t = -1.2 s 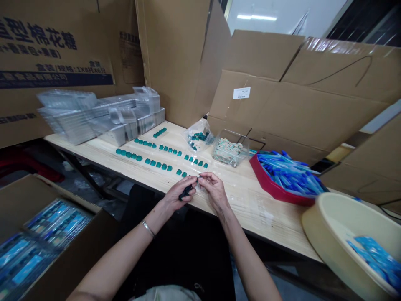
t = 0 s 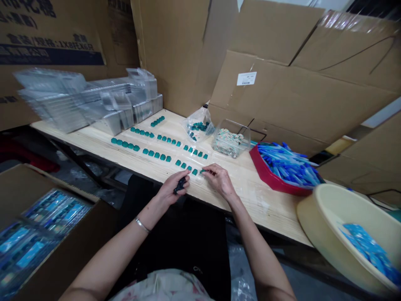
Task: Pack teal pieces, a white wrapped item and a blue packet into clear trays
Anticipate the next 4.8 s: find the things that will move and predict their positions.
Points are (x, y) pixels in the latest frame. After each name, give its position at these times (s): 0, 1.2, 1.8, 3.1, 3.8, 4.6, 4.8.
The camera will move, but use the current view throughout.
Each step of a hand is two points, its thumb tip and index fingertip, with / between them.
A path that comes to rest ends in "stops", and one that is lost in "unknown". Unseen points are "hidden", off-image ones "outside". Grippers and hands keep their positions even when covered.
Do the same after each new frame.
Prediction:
handful of teal pieces: (180, 184) (192, 181) (197, 184) (200, 179) (206, 182) hidden hidden
small teal piece: (202, 171) hidden hidden hidden hidden (213, 176) (213, 176)
small teal piece: hidden hidden (209, 168) (210, 176) (214, 180) stops
left hand: (190, 172)/(191, 173) (198, 167)/(201, 174) (208, 169)/(207, 170) (206, 178)/(209, 174) (214, 183)/(214, 178) (209, 191)/(208, 193) (211, 189)/(210, 191)
right hand: (202, 173)/(201, 170) (200, 174)/(196, 173) (212, 168)/(210, 165) (214, 180)/(211, 177) (219, 183)/(217, 178) (216, 183)/(211, 182) (215, 183)/(211, 184)

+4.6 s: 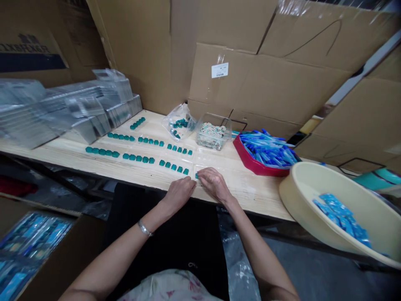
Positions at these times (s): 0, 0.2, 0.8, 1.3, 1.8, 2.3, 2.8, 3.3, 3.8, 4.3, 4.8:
small teal piece: hidden hidden hidden (200, 167) (198, 172) (205, 176) (203, 177) hidden hidden hidden hidden
small teal piece: hidden hidden hidden hidden hidden hidden hidden hidden (200, 165) (202, 170) (204, 175)
left hand: (195, 186)/(195, 189) (196, 184)/(196, 187) (193, 162)/(197, 174) (198, 168)/(199, 169) (197, 173)/(197, 172) (197, 184)/(198, 184) (198, 178)/(198, 182) (193, 162)/(200, 171) (201, 168)/(200, 169) (202, 171)/(203, 170) (202, 177)/(206, 174)
right hand: (200, 178)/(196, 178) (200, 178)/(196, 179) (194, 172)/(191, 169) (201, 171)/(199, 165) (202, 172)/(199, 171) (206, 175)/(204, 173) (204, 178)/(202, 177) (194, 178)/(189, 174) (204, 169)/(203, 166) (207, 172)/(202, 171) (208, 174)/(206, 173)

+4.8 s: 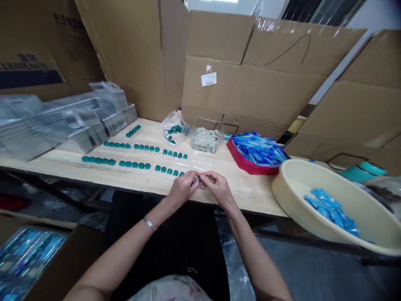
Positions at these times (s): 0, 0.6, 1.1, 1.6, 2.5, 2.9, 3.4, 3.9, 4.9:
handful of teal pieces: hidden hidden (183, 183) (187, 180) (186, 187) (186, 188) (189, 190) (189, 189) (189, 185)
small teal piece: hidden hidden hidden hidden (200, 173) (199, 173) (203, 179) (214, 180) hidden
left hand: (197, 179)/(200, 176) (195, 188)/(194, 190) (186, 167)/(194, 173) (188, 163)/(196, 171) (200, 175)/(199, 174) (199, 175)/(197, 176) (202, 179)/(201, 183) (203, 188)/(203, 189) (192, 169)/(198, 174)
right hand: (202, 176)/(201, 175) (205, 182)/(203, 182) (198, 183)/(196, 179) (193, 180)/(191, 176) (200, 176)/(201, 175) (201, 176)/(202, 176) (206, 181)/(204, 176) (216, 182)/(215, 181) (194, 187)/(192, 183)

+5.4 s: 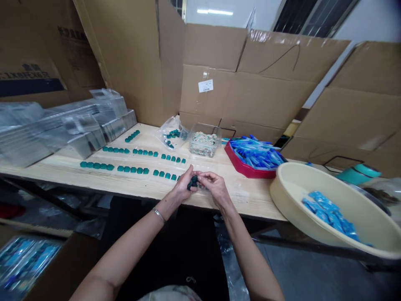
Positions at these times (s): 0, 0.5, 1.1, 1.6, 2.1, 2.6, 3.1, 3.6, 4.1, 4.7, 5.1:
small teal piece: hidden (205, 172) (205, 177) (206, 177) (205, 178) (207, 183) (215, 186) hidden hidden hidden hidden
left hand: (194, 165)/(200, 174) (206, 174)/(203, 177) (205, 180)/(206, 182) (204, 180)/(204, 181) (204, 182)/(205, 182) (206, 185)/(208, 183) (198, 192)/(199, 194) (192, 170)/(197, 174) (192, 166)/(198, 169) (205, 174)/(206, 173) (205, 177)/(207, 176)
right hand: (198, 178)/(199, 177) (208, 175)/(207, 170) (209, 181)/(204, 180) (212, 181)/(208, 179) (209, 183)/(203, 178) (212, 182)/(211, 178) (216, 187)/(213, 186) (202, 189)/(200, 183) (199, 180)/(197, 175) (210, 176)/(209, 171) (208, 178)/(208, 172)

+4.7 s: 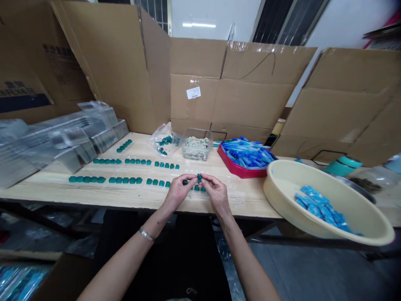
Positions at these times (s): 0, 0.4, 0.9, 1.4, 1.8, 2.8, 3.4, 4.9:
handful of teal pieces: (185, 182) (187, 183) (190, 185) (183, 186) (178, 186) hidden hidden (172, 180)
small teal piece: (199, 177) (200, 178) (197, 183) (196, 184) (188, 164) (186, 165) (190, 168) (190, 167)
left hand: (198, 179)/(199, 178) (197, 182)/(200, 181) (195, 185)/(198, 179) (194, 187)/(195, 184) (186, 183)/(187, 182) (185, 184)/(187, 183) (185, 184)/(187, 184) (171, 163)/(180, 168)
right hand: (202, 180)/(202, 175) (201, 182)/(200, 176) (201, 187)/(196, 182) (201, 183)/(200, 181) (190, 163)/(187, 162) (190, 167)/(186, 166) (194, 167)/(190, 167) (191, 169)/(189, 167)

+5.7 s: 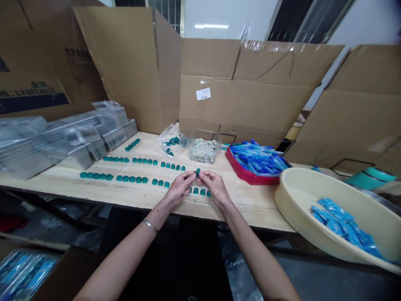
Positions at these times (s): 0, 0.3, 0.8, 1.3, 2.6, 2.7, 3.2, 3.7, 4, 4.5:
small teal piece: hidden hidden hidden hidden hidden hidden hidden (199, 171) (203, 173) (211, 169)
left hand: (196, 173)/(198, 175) (198, 174)/(200, 176) (198, 177)/(201, 173) (200, 179)/(202, 174) (195, 180)/(197, 182) (190, 172)/(195, 176) (181, 165)/(195, 171) (197, 171)/(199, 171) (202, 175)/(204, 172) (199, 178)/(201, 174)
right hand: (200, 174)/(199, 173) (201, 177)/(200, 172) (201, 179)/(198, 174) (204, 179)/(199, 177) (205, 171)/(201, 172) (206, 172)/(202, 172) (191, 181)/(186, 178) (201, 172)/(201, 171) (208, 172)/(205, 171) (212, 168)/(212, 169)

